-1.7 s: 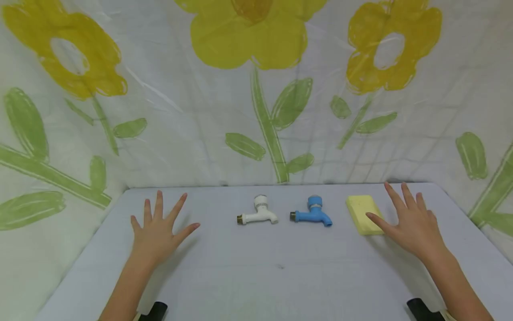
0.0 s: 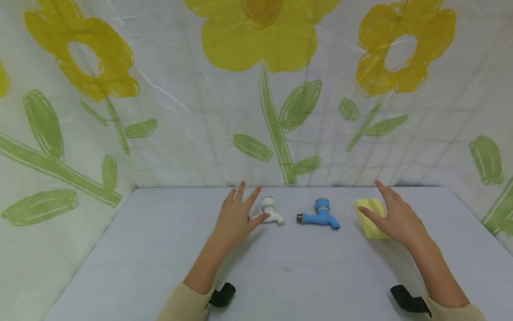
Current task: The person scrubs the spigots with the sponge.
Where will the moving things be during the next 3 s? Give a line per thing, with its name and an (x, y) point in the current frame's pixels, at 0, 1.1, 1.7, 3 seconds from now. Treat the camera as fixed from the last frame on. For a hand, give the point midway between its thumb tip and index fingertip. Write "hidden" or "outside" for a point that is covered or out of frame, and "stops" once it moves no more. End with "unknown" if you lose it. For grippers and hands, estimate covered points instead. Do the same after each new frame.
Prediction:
left hand: (261, 202) (292, 205) (302, 209) (305, 220)
right hand: (365, 194) (368, 195) (368, 197) (366, 207)

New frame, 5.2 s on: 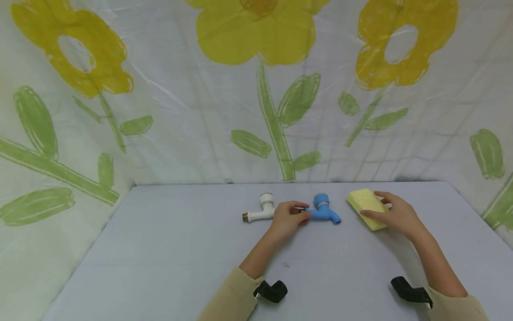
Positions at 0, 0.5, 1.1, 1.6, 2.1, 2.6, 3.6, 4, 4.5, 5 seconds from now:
blue plastic spigot: (321, 211) (324, 205) (324, 201) (325, 199) (324, 200) (320, 202) (317, 198) (317, 196) stops
yellow sponge: (368, 209) (369, 205) (365, 201) (356, 200) (354, 200) (351, 201) (352, 201) (348, 200) stops
left hand: (307, 211) (305, 207) (304, 204) (303, 202) (304, 207) (304, 210) (302, 207) (302, 204) (301, 201) (300, 198)
right hand: (367, 202) (368, 200) (362, 195) (352, 194) (350, 194) (347, 196) (350, 195) (346, 195) stops

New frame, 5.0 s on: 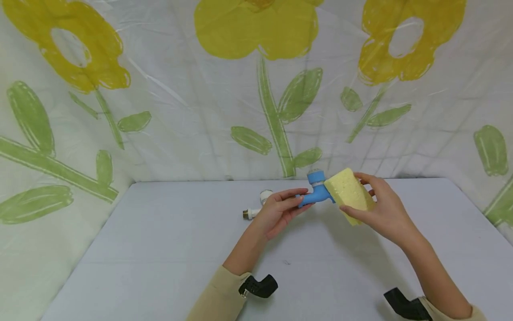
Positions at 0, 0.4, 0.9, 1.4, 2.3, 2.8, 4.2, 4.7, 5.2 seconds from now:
blue plastic spigot: (318, 191) (316, 190) (312, 190) (314, 190) (312, 189) (319, 195) (311, 178) stops
yellow sponge: (350, 196) (344, 197) (340, 200) (341, 198) (335, 201) (342, 194) (329, 200) (326, 200) (323, 202)
right hand: (345, 192) (340, 191) (334, 195) (336, 194) (331, 196) (339, 190) (325, 200) (323, 199) (321, 199)

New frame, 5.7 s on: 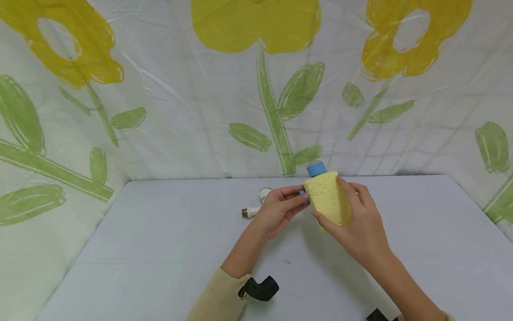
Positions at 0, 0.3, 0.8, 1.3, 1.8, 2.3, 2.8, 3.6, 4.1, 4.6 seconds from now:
blue plastic spigot: (316, 171) (317, 172) (314, 181) (311, 190) (315, 197) (313, 197) (309, 196) (308, 195) (308, 195) (309, 199)
yellow sponge: (327, 200) (331, 201) (334, 197) (331, 200) (335, 201) (336, 201) (337, 198) (340, 193) (345, 191) (345, 192)
left hand: (305, 193) (305, 189) (310, 192) (311, 194) (310, 193) (309, 194) (312, 197) (312, 197) (313, 199) (316, 201)
right hand: (325, 196) (328, 195) (335, 188) (329, 193) (332, 193) (332, 193) (335, 188) (342, 184) (348, 183) (347, 181)

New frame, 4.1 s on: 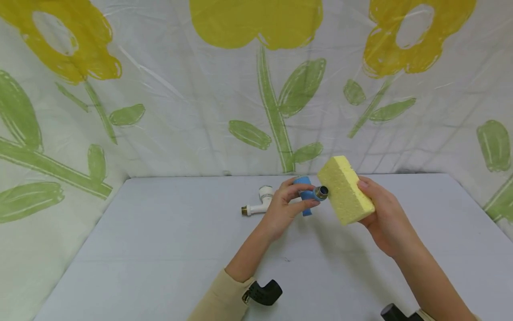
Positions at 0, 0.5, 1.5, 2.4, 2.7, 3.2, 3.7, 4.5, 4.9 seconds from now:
yellow sponge: (345, 190) (345, 191) (345, 189) (339, 194) (341, 193) (346, 190) (351, 187) (354, 183) (354, 182)
left hand: (313, 197) (316, 200) (317, 202) (314, 197) (313, 197) (309, 192) (298, 181) stops
right hand: (349, 182) (348, 180) (348, 178) (333, 191) (334, 191) (340, 186) (347, 182) (348, 185) (345, 186)

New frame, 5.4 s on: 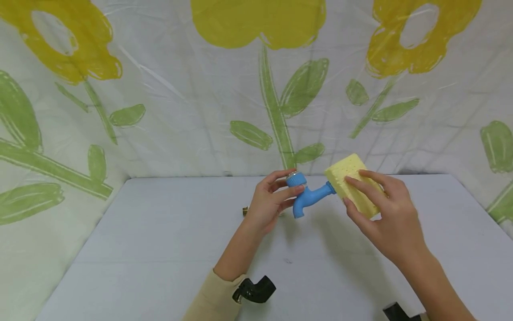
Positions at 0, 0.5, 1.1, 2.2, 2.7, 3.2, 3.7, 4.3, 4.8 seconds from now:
yellow sponge: (354, 185) (345, 191) (336, 195) (331, 197) (329, 198) (334, 197) (333, 199) (333, 201) (331, 202)
right hand: (344, 192) (336, 198) (328, 201) (322, 205) (320, 205) (325, 203) (325, 204) (324, 207) (322, 209)

